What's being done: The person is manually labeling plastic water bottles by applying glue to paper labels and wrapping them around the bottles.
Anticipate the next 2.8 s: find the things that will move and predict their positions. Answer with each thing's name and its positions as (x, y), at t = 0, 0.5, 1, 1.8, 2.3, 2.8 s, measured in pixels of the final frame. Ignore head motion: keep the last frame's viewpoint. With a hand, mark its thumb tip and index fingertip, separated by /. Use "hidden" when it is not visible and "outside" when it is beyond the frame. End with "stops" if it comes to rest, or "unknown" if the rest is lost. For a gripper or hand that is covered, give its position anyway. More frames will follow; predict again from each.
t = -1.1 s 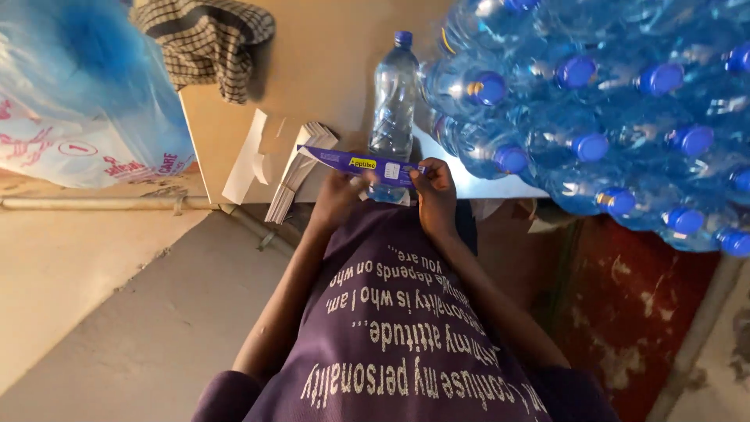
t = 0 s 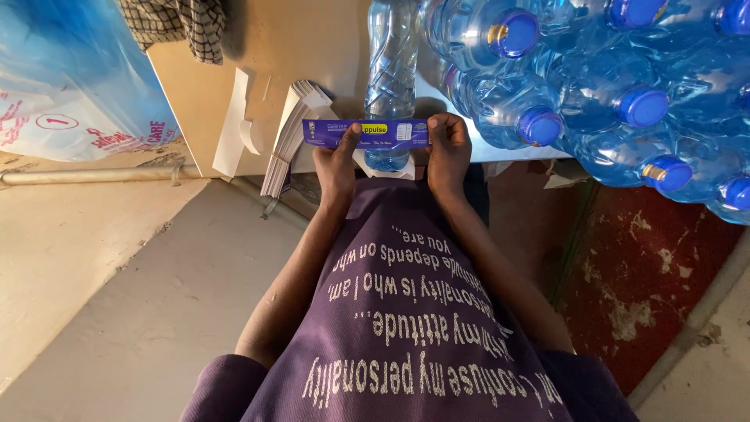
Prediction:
clear plastic water bottle with blue cap: (390, 73) (379, 80) (368, 81) (372, 85) (356, 90) (453, 192)
purple label with yellow logo: (369, 134) (369, 130) (366, 131) (371, 155) (357, 182) hidden
left hand: (363, 125)/(358, 133) (347, 115)/(350, 120) (341, 123)/(348, 126) (332, 143)/(327, 118) (395, 191)/(327, 118) (404, 172)/(403, 117)
right hand: (431, 116)/(432, 120) (404, 114)/(404, 111) (398, 104)/(391, 111) (404, 62)/(342, 61) (354, 138)/(373, 55) (430, 201)/(466, 162)

